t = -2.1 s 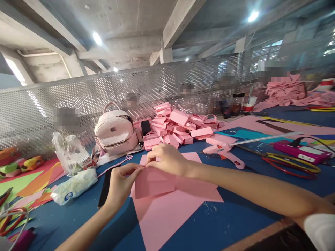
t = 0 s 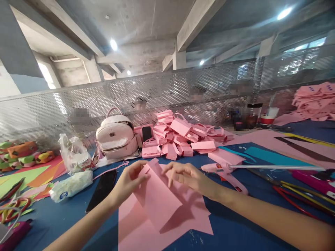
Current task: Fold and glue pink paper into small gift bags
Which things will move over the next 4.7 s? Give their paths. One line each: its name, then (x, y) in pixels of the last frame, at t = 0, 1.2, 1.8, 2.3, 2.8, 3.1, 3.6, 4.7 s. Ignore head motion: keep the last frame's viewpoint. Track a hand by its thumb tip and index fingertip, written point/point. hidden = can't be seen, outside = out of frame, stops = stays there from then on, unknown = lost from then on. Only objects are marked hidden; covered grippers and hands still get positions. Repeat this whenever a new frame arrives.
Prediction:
creased pink paper sheet: (159, 195) (156, 206) (158, 206) (154, 196) (158, 189) (158, 188) (150, 175) (155, 178)
left hand: (152, 173)/(152, 169) (139, 168)/(132, 181) (140, 179)/(140, 178) (148, 165)/(148, 157) (147, 190)/(154, 177) (140, 195)/(147, 184) (143, 184)/(145, 177) (156, 184)/(157, 185)
right hand: (169, 177)/(168, 181) (171, 167)/(186, 177) (171, 170)/(174, 173) (158, 164)/(156, 167) (164, 162)/(167, 168) (168, 161)/(167, 164) (151, 197)/(149, 170) (155, 188)/(150, 167)

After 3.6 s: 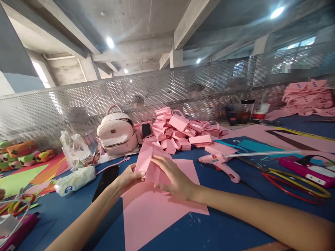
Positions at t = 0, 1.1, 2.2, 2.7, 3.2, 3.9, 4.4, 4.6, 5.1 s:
creased pink paper sheet: (152, 166) (158, 169) (154, 173) (161, 187) (162, 185) (168, 200) (169, 209) stops
left hand: (147, 174)/(148, 169) (159, 173)/(159, 175) (117, 156)/(119, 160) (139, 148)/(131, 156) (134, 171)/(131, 157) (134, 192)/(147, 191) (127, 216)/(157, 194) (119, 219)/(152, 197) (107, 228)/(139, 204)
right hand: (155, 184)/(151, 161) (158, 178)/(152, 160) (193, 152)/(188, 141) (168, 160)/(164, 145) unknown

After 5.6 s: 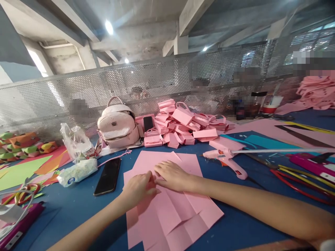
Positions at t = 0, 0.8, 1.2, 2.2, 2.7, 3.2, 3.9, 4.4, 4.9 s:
creased pink paper sheet: (177, 206) (149, 210) (167, 210) (157, 182) (156, 184) (163, 188) (163, 184) (162, 179) (161, 173)
left hand: (157, 189)/(152, 185) (134, 179)/(126, 191) (139, 178)/(133, 188) (145, 167)/(145, 179) (132, 153)/(135, 156) (143, 151)/(149, 151) (147, 180)/(142, 182) (143, 180)/(141, 184) (148, 180)/(148, 173)
right hand: (154, 182)/(156, 177) (187, 166)/(186, 166) (173, 176)/(186, 180) (167, 176)/(155, 160) (182, 204)/(186, 213) (177, 168)/(175, 157) (177, 170)/(184, 173) (178, 171)/(184, 176) unknown

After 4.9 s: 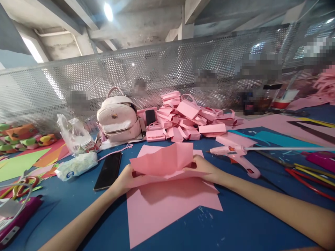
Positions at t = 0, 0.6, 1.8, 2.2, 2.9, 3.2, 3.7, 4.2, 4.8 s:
creased pink paper sheet: (165, 169) (166, 205) (178, 213) (175, 210) (153, 216) (155, 211) (166, 218) (177, 228) (193, 220)
left hand: (151, 177)/(151, 170) (148, 175)/(155, 178) (159, 181)/(160, 183) (153, 170)/(148, 183) (138, 161)/(126, 172) (136, 165)/(129, 175) (145, 165)/(139, 177) (159, 193)/(159, 197) (146, 195)/(144, 201)

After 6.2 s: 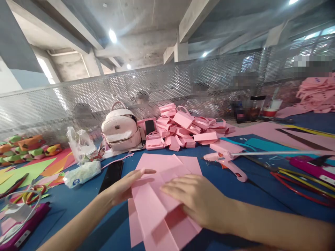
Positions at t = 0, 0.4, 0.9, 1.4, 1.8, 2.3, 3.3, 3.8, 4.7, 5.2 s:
creased pink paper sheet: (163, 200) (170, 184) (169, 192) (176, 205) (179, 207) (180, 215) (173, 208) (170, 199) (170, 202) (165, 199)
left hand: (147, 168)/(154, 174) (153, 178)/(154, 169) (140, 177)/(133, 181) (145, 182)/(150, 181) (153, 186)/(157, 188) (165, 213)/(165, 190) (162, 245)/(170, 231) (152, 211)/(166, 198) outside/(137, 231) (170, 180)/(171, 180)
right hand: (177, 200)/(161, 191) (177, 166)/(167, 164) (184, 158)/(190, 162) (174, 176)/(166, 164) (174, 179)/(172, 185) (172, 205)/(162, 187) outside/(184, 214) (191, 200)/(192, 201) (231, 243)/(211, 200) (185, 205)/(182, 195)

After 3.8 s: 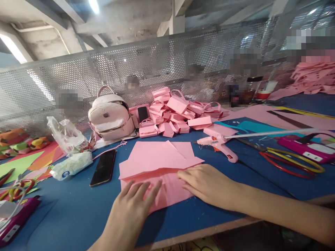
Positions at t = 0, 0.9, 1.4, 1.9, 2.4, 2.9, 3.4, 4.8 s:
creased pink paper sheet: (163, 183) (164, 186) (159, 183) (158, 175) (157, 174) (165, 178) (166, 181) (145, 164)
left hand: (145, 196)/(159, 183) (127, 247)/(131, 215) (164, 165)/(165, 166) (144, 155)/(141, 156) (141, 158)/(140, 158) (145, 159)/(149, 160) (145, 164)/(137, 147) (135, 156)/(137, 150)
right hand: (184, 183)/(185, 184) (220, 218)/(204, 181) (179, 187)/(175, 179) (189, 173)/(186, 179) (178, 155)/(171, 143) (177, 155)/(169, 144) (168, 158)/(157, 155) (139, 174)/(144, 172)

